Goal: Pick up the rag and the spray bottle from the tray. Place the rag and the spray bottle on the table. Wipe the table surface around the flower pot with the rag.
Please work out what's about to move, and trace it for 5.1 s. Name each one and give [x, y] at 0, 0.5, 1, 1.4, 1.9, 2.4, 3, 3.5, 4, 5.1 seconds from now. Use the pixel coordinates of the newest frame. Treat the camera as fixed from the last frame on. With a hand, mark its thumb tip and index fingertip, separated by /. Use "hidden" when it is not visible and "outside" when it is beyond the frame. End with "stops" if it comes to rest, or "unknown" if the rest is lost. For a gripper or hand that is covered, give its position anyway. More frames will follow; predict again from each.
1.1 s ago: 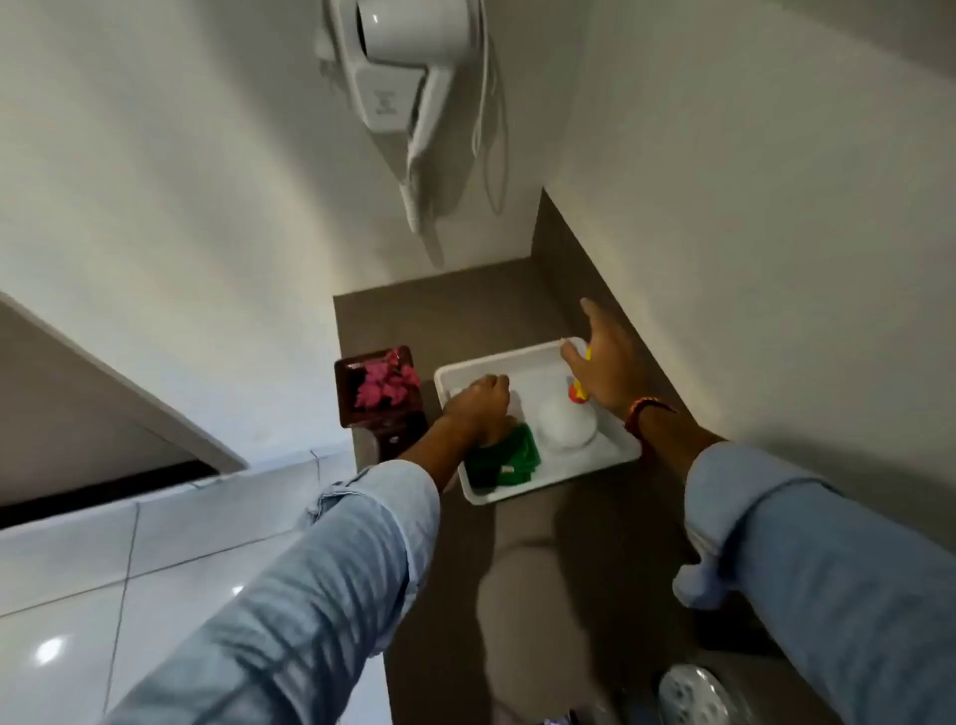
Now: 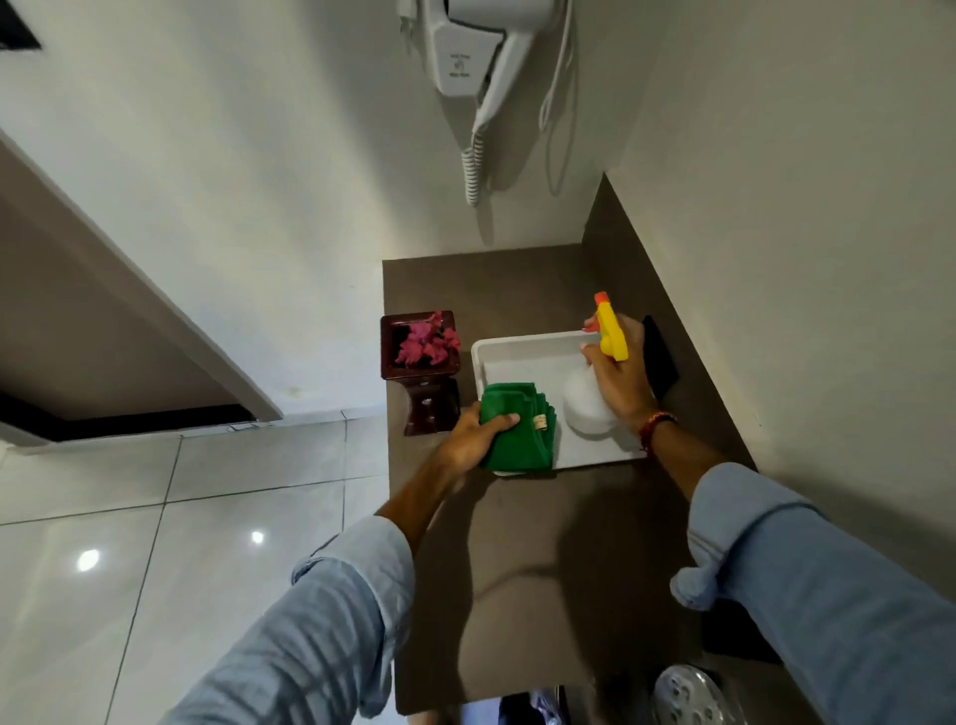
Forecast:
green rag: [517, 428] [404, 493] [337, 521] [337, 515] [337, 481] [380, 456] [395, 457] [418, 458] [428, 403] [387, 406]
white spray bottle with yellow nozzle: [596, 380] [496, 503] [450, 525] [459, 551] [520, 465] [569, 394] stops
left hand: [517, 417]/[516, 409] [404, 479]/[404, 475] [330, 512]/[336, 503] [331, 504]/[335, 499] [330, 468]/[328, 463] [379, 447]/[376, 439] [399, 450]/[389, 432] [416, 462]/[409, 440] [428, 403]/[405, 392] [388, 400]/[363, 399]
right hand: [589, 352]/[594, 324] [458, 444]/[461, 442] [422, 447]/[431, 463] [424, 477]/[431, 489] [511, 400]/[516, 384] [563, 358]/[583, 334] [500, 442]/[516, 445] [411, 367]/[394, 323] [417, 362]/[393, 330] [410, 365]/[431, 297]

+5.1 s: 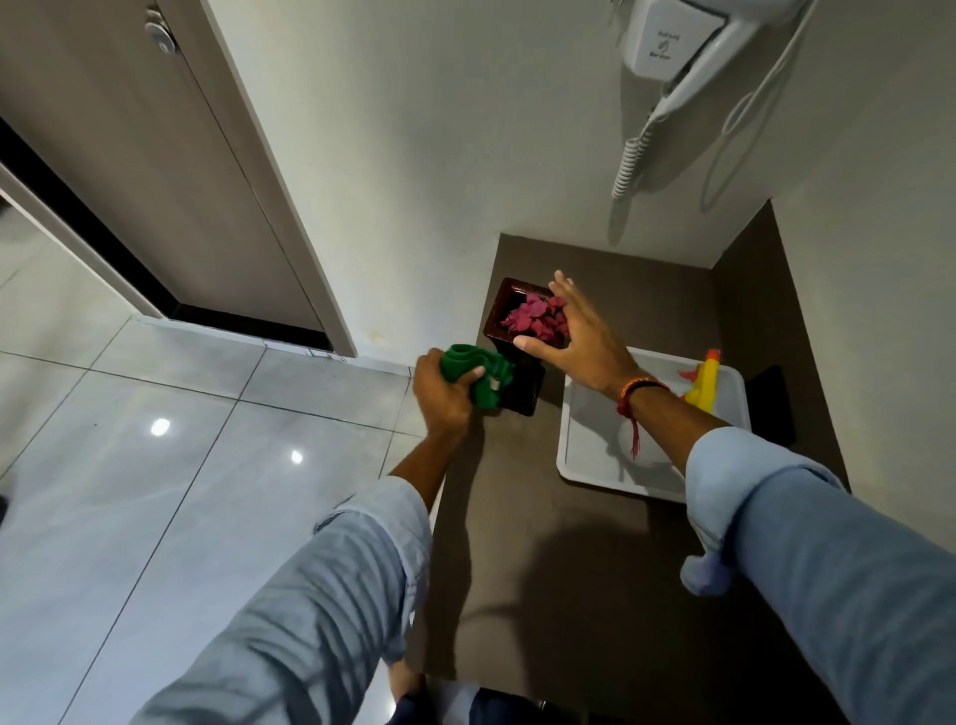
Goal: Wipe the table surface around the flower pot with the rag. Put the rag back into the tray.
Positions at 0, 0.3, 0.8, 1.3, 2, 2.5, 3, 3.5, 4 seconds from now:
green rag: [478, 374] [516, 407] [518, 400] [456, 384] [526, 402] [491, 376] [516, 382] [575, 403] [620, 421]
left hand: [481, 368]/[457, 359] [521, 415]/[507, 390] [520, 400]/[499, 380] [456, 379]/[430, 381] [550, 416]/[502, 396] [490, 378]/[482, 375] [511, 382]/[500, 361] [570, 424]/[570, 387] [605, 452]/[614, 407]
right hand: [518, 340]/[555, 278] [518, 340]/[557, 278] [515, 340]/[552, 282] [513, 339]/[549, 282] [514, 342]/[547, 283] [514, 341]/[550, 281] [515, 343]/[549, 284] [608, 386]/[583, 419] [625, 416]/[621, 409]

